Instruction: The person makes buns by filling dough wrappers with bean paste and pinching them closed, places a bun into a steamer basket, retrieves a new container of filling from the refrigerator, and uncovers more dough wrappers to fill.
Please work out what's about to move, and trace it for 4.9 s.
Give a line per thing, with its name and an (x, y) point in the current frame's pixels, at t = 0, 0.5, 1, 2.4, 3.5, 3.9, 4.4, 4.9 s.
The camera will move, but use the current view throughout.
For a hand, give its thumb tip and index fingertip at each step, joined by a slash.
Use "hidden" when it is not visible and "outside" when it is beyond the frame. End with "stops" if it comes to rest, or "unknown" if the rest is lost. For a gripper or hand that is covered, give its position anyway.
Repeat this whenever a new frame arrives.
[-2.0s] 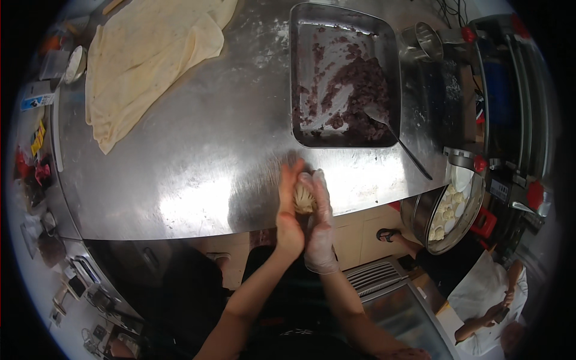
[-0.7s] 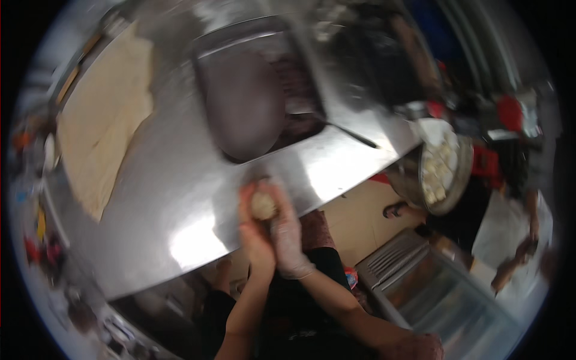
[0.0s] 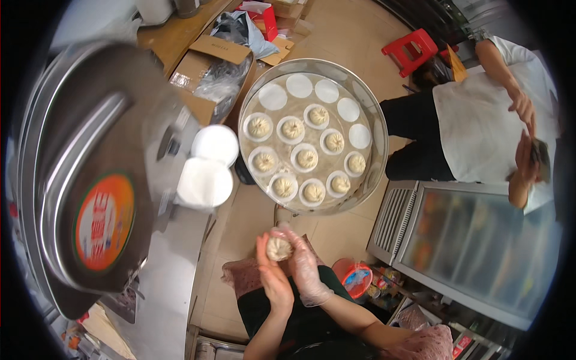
pleated bun: (278, 247) (305, 131) (275, 92) (299, 102) stops
left hand: (257, 270)/(259, 240) (279, 142)/(280, 134) (253, 98)/(259, 97) (411, 226)/(412, 227) (339, 225)/(349, 220) (352, 213)/(356, 209) (332, 215)/(336, 211) (331, 238)/(336, 228)
right hand: (301, 251)/(283, 229) (326, 133)/(307, 131) (293, 92)/(280, 94) (435, 140)/(420, 123) (431, 197)/(412, 187) (387, 209)/(389, 206) (385, 228)/(386, 230) (383, 220)/(383, 223)

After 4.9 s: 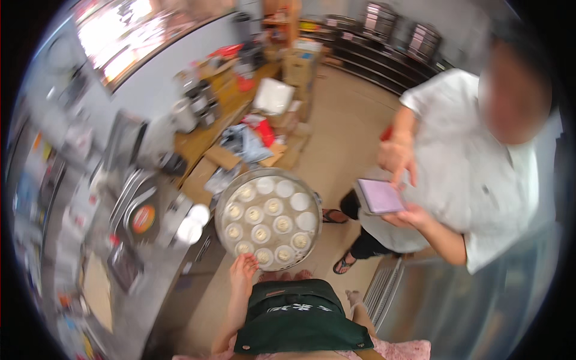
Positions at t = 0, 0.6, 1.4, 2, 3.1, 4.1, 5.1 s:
pale yellow cloth: (97, 290) (97, 290) (97, 290) (97, 290) (92, 285) (101, 278) (92, 279)
left hand: (238, 257)/(248, 257) (252, 324)/(259, 317) (196, 359)/(197, 356) (151, 344)/(150, 341) (93, 297)/(93, 296) (110, 282)/(107, 279) (100, 279)/(96, 274)
right hand: (347, 290)/(350, 293) (351, 254)/(351, 252) (240, 295)/(235, 287) (158, 308)/(154, 302) (116, 292)/(113, 288) (118, 278)/(121, 275) (113, 288)/(114, 284)

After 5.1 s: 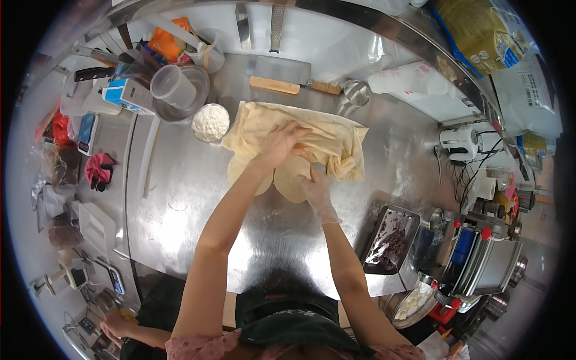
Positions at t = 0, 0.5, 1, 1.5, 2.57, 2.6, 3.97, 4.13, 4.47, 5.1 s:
pale yellow cloth: (299, 138) (298, 146) (289, 166) (295, 166) stops
round dough wrapper: (293, 179) (291, 232) (316, 255) (338, 258) (337, 255) (336, 256) (351, 251) (385, 258) (393, 263) (375, 262)
metal spoon: (398, 277) (398, 277) (398, 277) (398, 277) (389, 265) (391, 266) (389, 263) (403, 269) (410, 276) (405, 260)
left hand: (303, 148)/(305, 134) (251, 185)/(254, 179) (296, 215)/(298, 208) (330, 240)/(352, 235) (330, 243)/(344, 239) (330, 244)/(344, 239) (347, 242)/(356, 232) (395, 257)/(400, 246) (401, 258)/(403, 249) (387, 255)/(385, 251)
right hand: (299, 177)/(301, 168) (300, 236)/(297, 228) (327, 260)/(325, 251) (347, 271)/(351, 257) (388, 274)/(388, 261) (389, 273)/(389, 261) (390, 271)/(386, 262) (401, 280)/(404, 269) (400, 284)/(405, 275) (400, 269)/(403, 257)

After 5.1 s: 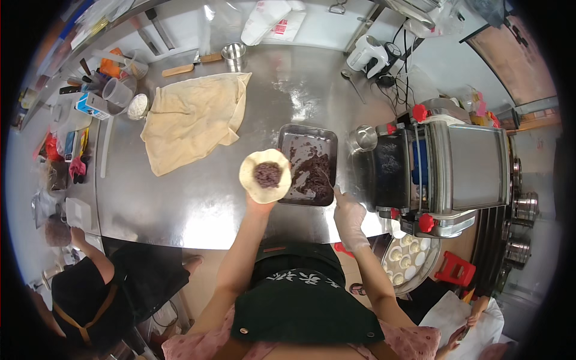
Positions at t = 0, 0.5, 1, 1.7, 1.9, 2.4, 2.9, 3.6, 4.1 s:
round dough wrapper: (265, 175) (251, 185) (256, 189) (251, 192) (248, 193) (246, 194) (275, 181) (283, 180) (277, 180)
metal spoon: (330, 183) (313, 162) (316, 195) (315, 188) (314, 193) (295, 198) (299, 194) (298, 185) (325, 188)
left hand: (285, 170)/(276, 163) (247, 175)/(259, 167) (271, 180)/(266, 173) (271, 189)/(265, 179) (257, 186)/(249, 178) (249, 183)/(247, 176) (295, 185)/(291, 175) (303, 180)/(291, 161) (268, 163)/(282, 158)
right hand: (340, 202)/(336, 185) (319, 185)/(315, 169) (327, 212)/(323, 197) (327, 206)/(319, 191) (330, 210)/(320, 198) (309, 208)/(302, 203) (317, 214)/(309, 199) (319, 205)/(311, 186) (334, 206)/(331, 190)

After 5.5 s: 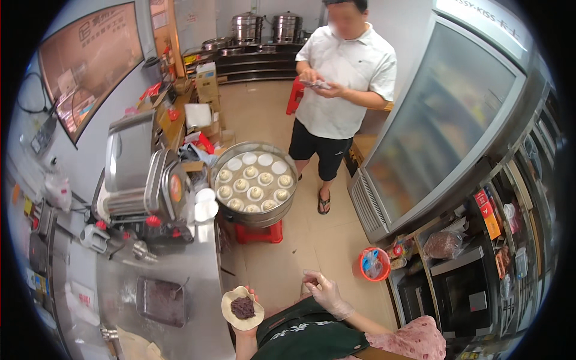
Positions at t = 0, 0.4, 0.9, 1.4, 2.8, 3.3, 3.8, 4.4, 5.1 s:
round dough wrapper: (242, 308) (285, 257) (313, 179) (298, 151) (300, 160) (303, 160) (304, 162) stops
left hand: (228, 301)/(235, 290) (272, 249)/(281, 237) (300, 169)/(314, 159) (284, 143)/(298, 136) (288, 157)/(295, 149) (285, 159)/(298, 149) (309, 159)/(303, 159) (306, 160)/(300, 160) (312, 157)/(306, 156)
right hand: (306, 284)/(306, 273) (358, 246)/(360, 235) (336, 198)/(342, 182) (317, 162)/(317, 152) (317, 157)/(311, 147) (317, 156)/(310, 146) (317, 158)/(307, 147) (319, 161)/(309, 151) (319, 162)/(310, 154)

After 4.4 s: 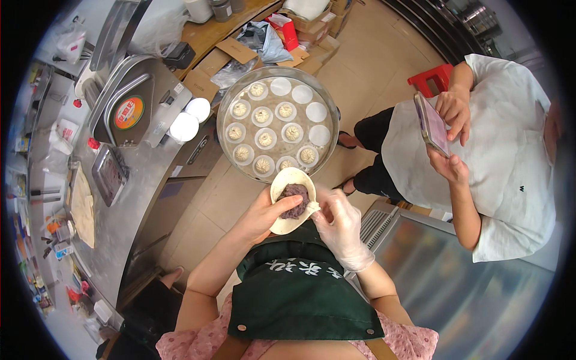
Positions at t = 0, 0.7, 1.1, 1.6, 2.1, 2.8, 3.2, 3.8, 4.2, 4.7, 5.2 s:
round dough wrapper: (292, 201) (294, 204) (296, 204) (297, 204) (293, 198) (288, 221) (280, 242) (215, 278) (180, 296) (152, 285) (122, 265)
left hand: (299, 200)/(303, 183) (307, 206)/(313, 188) (306, 206)/(311, 193) (304, 205)/(311, 194) (286, 204)/(293, 182) (299, 228)/(290, 205) (286, 244)/(280, 227) (218, 279)/(215, 266) (180, 295)/(174, 281) (151, 284)/(144, 274) (119, 263)/(116, 252)
right hand: (317, 212)/(317, 193) (314, 215)/(313, 200) (309, 214)/(312, 197) (309, 214)/(313, 197) (312, 212)/(316, 205) (307, 231)/(308, 223) (296, 248)/(291, 228) (227, 281)/(220, 274) (191, 297)/(186, 298) (159, 282)/(146, 280) (127, 261)/(116, 258)

